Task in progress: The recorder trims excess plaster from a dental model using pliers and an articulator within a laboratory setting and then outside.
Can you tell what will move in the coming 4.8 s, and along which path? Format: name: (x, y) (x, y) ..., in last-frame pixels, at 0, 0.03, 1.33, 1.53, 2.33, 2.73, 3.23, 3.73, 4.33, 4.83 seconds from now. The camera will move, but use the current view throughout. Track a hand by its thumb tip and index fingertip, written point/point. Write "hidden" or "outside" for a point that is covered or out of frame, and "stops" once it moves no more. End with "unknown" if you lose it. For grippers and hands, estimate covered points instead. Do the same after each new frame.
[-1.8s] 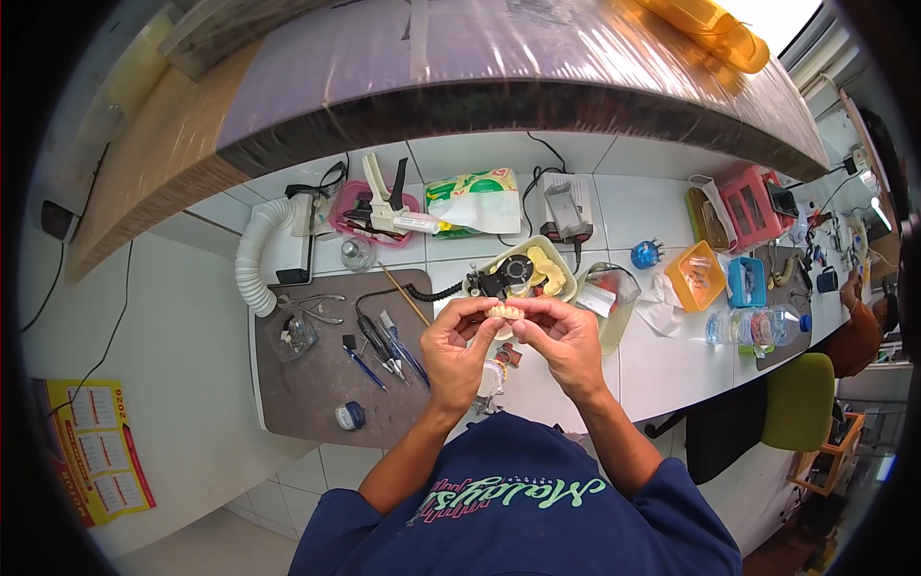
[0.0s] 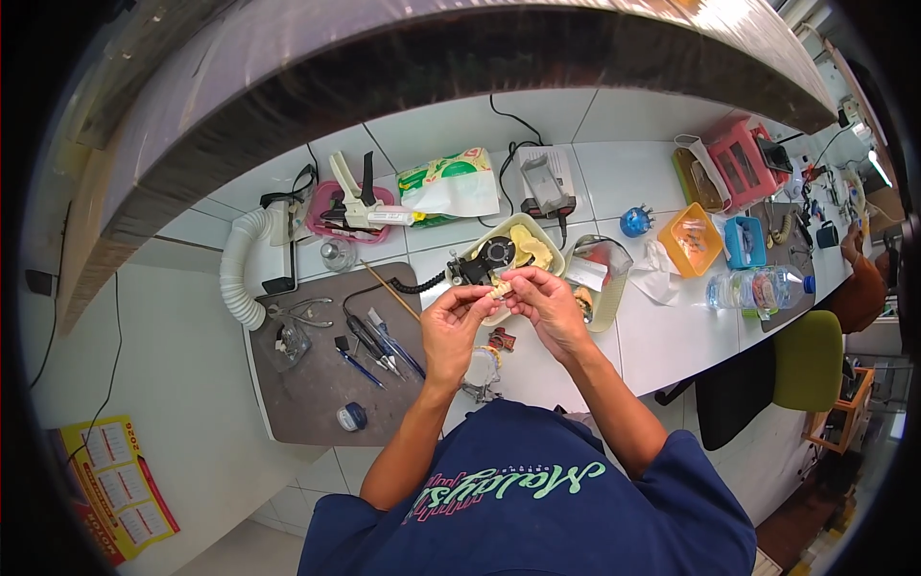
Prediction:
small dental prosthesis with ivory teeth: (499, 289) (499, 289) (501, 292) (499, 293) (494, 289) (496, 288) (492, 282) (489, 291) (489, 290) (505, 329)
left hand: (491, 299)/(488, 289) (491, 299)/(489, 290) (491, 304)/(488, 290) (490, 304)/(489, 290) (487, 300)/(483, 287) (485, 295)/(479, 279) (484, 289)/(482, 277) (483, 292)/(486, 273) (480, 288)/(484, 275) (501, 325)/(497, 318)
right hand: (518, 280)/(504, 276) (518, 280)/(504, 276) (516, 292)/(519, 260) (516, 294)/(517, 263) (507, 293)/(508, 266) (508, 296)/(508, 269) (521, 299)/(524, 270) (558, 345)/(552, 333) (552, 340)/(544, 332) (510, 333)/(509, 327)

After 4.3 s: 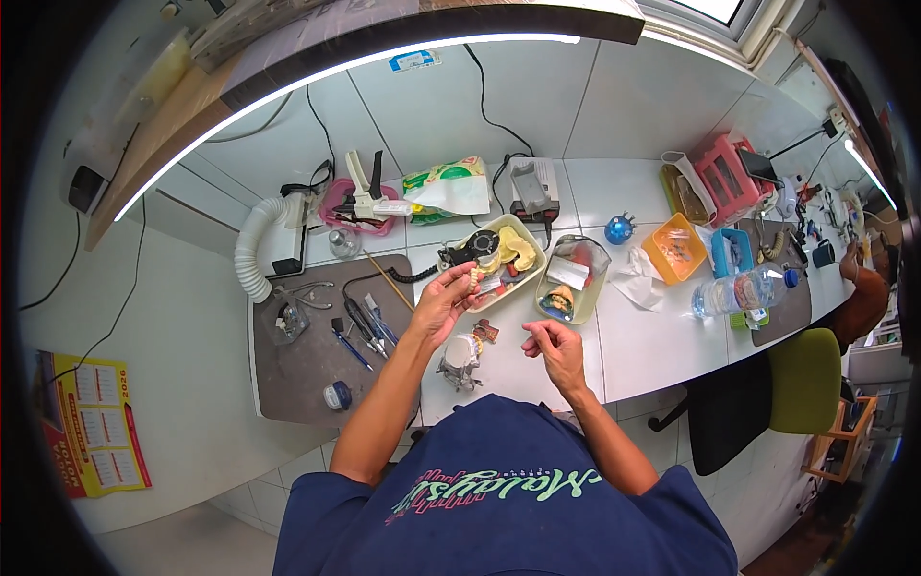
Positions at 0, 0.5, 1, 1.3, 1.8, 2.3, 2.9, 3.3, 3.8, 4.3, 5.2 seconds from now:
small dental prosthesis with ivory teeth: (475, 279) (488, 319) hidden hidden hidden hidden hidden hidden hidden hidden hidden
metal articulator with plaster dental model: (460, 359) (460, 359) (460, 359) (460, 359) (460, 359) (465, 353) (460, 366) (536, 394) (660, 447) (702, 469) (752, 406)
left hand: (467, 276)/(472, 267) (484, 314)/(482, 308) (445, 318)/(443, 308) (435, 333)/(435, 326) (438, 349)/(437, 341) (483, 366)/(458, 331) (467, 365)/(454, 348) (527, 384)/(530, 374) (657, 441)/(652, 435) (707, 466)/(694, 458) (748, 401)/(739, 392)
right hand: (532, 330)/(525, 323) (493, 322)/(493, 318) (518, 285)/(516, 279) (512, 284)/(509, 283) (529, 273)/(523, 269) (471, 387)/(487, 339) (469, 394)/(487, 355) (536, 409)/(548, 372) (649, 455)/(665, 430) (702, 474)/(700, 466) (756, 406)/(758, 402)

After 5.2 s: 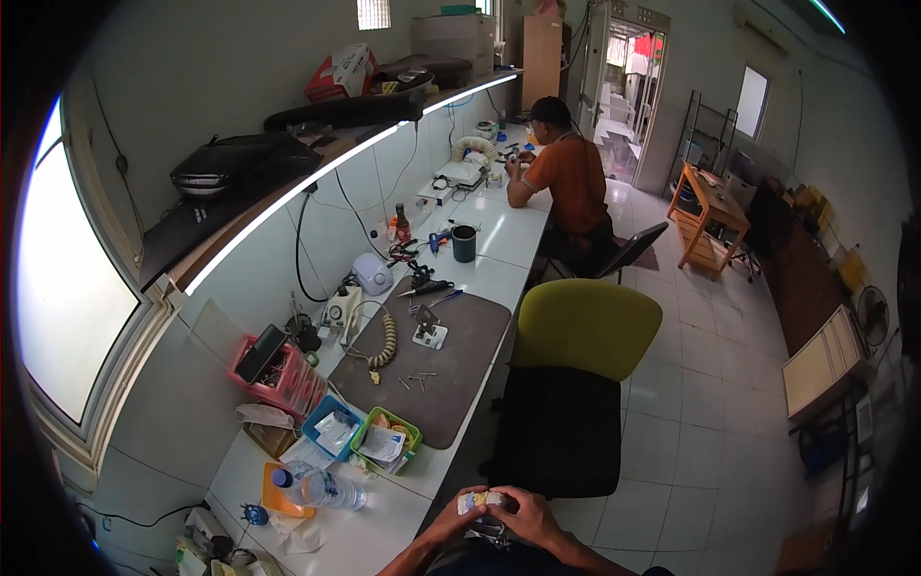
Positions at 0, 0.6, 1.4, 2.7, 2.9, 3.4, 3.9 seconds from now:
metal articulator with plaster dental model: (484, 511) (554, 501) (602, 509) (547, 546) (543, 557) (534, 567) (534, 569)
left hand: (484, 503)/(484, 491) (549, 494)/(556, 491) (586, 502)/(589, 497) (524, 544)/(529, 533) (518, 558)/(525, 546) (511, 571)/(517, 560) (510, 572)/(516, 558)
right hand: (490, 505)/(497, 489) (603, 481)/(600, 486) (659, 452)/(661, 453) (601, 467)/(584, 470) (587, 457)/(578, 470) (570, 480)/(550, 475) (579, 480)/(553, 465)

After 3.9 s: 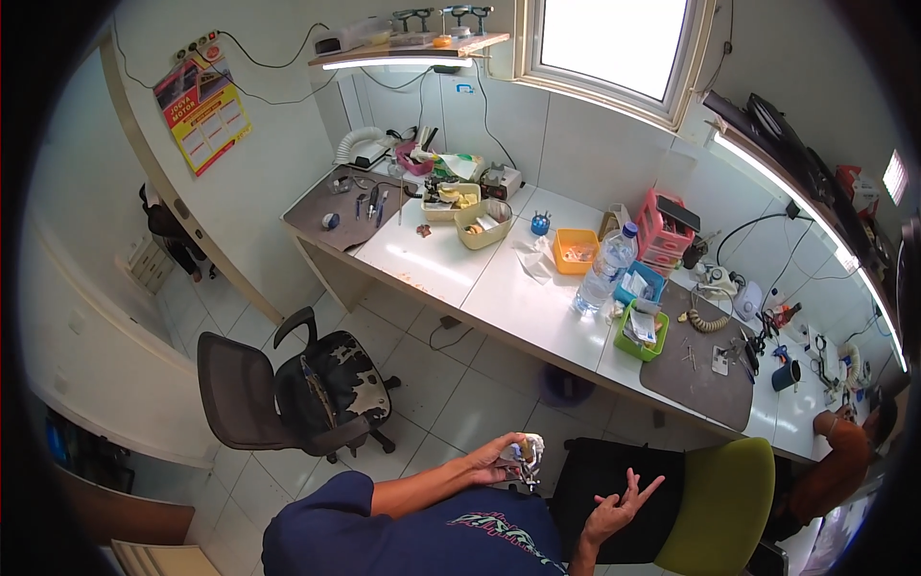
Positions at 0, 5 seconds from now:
metal articulator with plaster dental model: (524, 458) (723, 572)
left hand: (524, 436)/(535, 444) (738, 550)/(735, 559)

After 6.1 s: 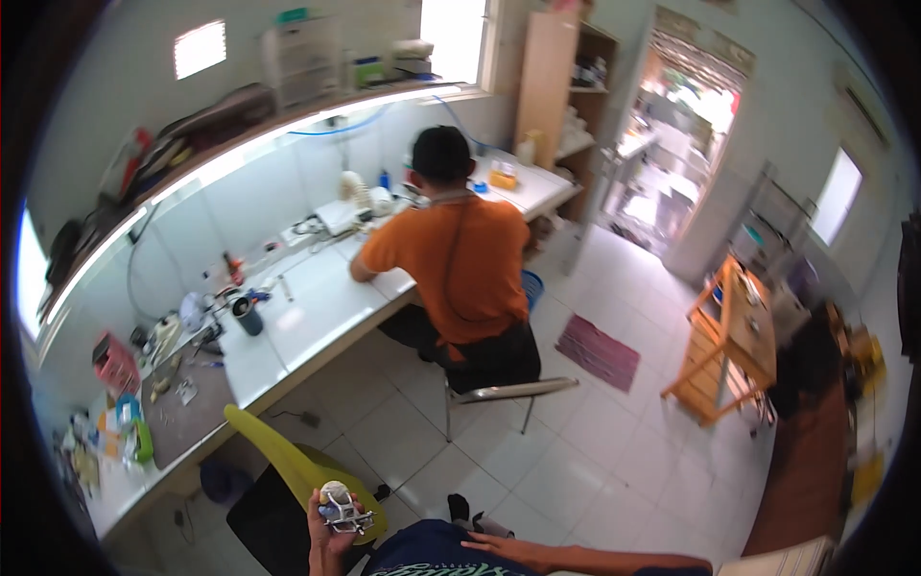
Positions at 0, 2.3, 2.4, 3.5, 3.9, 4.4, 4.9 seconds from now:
metal articulator with plaster dental model: (341, 508) outside outside hidden hidden hidden hidden
left hand: (308, 492)/(334, 491) outside outside unknown
right hand: outside/(462, 546) outside outside unknown

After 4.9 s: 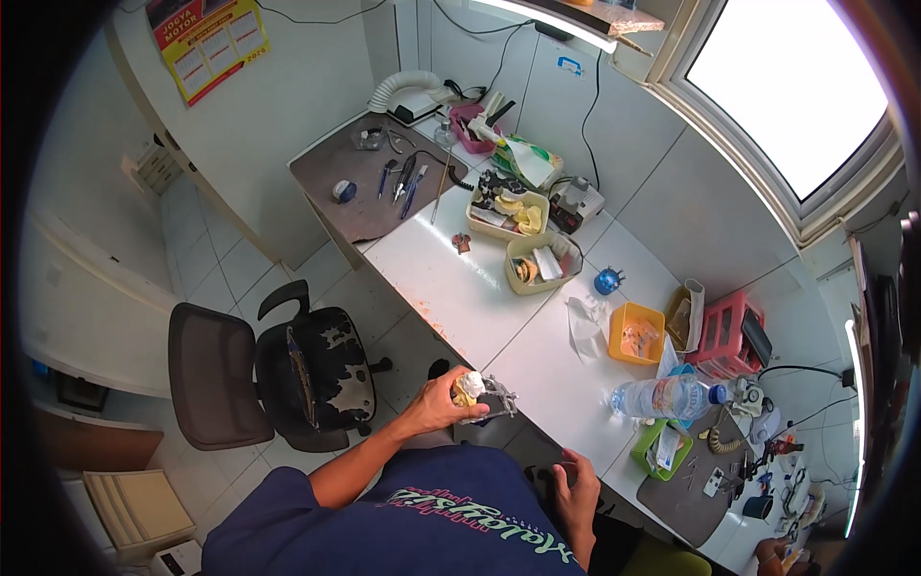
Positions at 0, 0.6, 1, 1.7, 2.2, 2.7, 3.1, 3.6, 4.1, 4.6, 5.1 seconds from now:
metal articulator with plaster dental model: (479, 395) (470, 292) (461, 295) (464, 291) (464, 291) (464, 291) (464, 291) (464, 291) (464, 291) (464, 291) (470, 362)
steel plaster pliers: (394, 138) (394, 138) (394, 138) (394, 138) (394, 138) (396, 147) (414, 133) (431, 124) (481, 286) (464, 494) outside
pale green tray with dental model and paper: (543, 264) (543, 264) (543, 264) (553, 320) (552, 296) stops
left hand: (488, 410)/(472, 381) (469, 319)/(460, 289) (460, 318)/(448, 286) (476, 234)/(471, 225) (440, 208)/(436, 207) (392, 163)/(398, 159) (403, 137)/(414, 128) (412, 140)/(418, 131) (424, 348)/(438, 352) (463, 317)/(473, 260) (464, 371)/(482, 327)
right hand: (556, 468)/(568, 452) (534, 367)/(537, 362) (546, 303)/(556, 314) (560, 371)/(571, 359) (574, 344)/(585, 342) (542, 403)/(540, 401) (519, 410)/(521, 410) (488, 266)/(492, 259) (463, 338)/(461, 326) (459, 493)/(467, 483) (389, 571)/(396, 567)

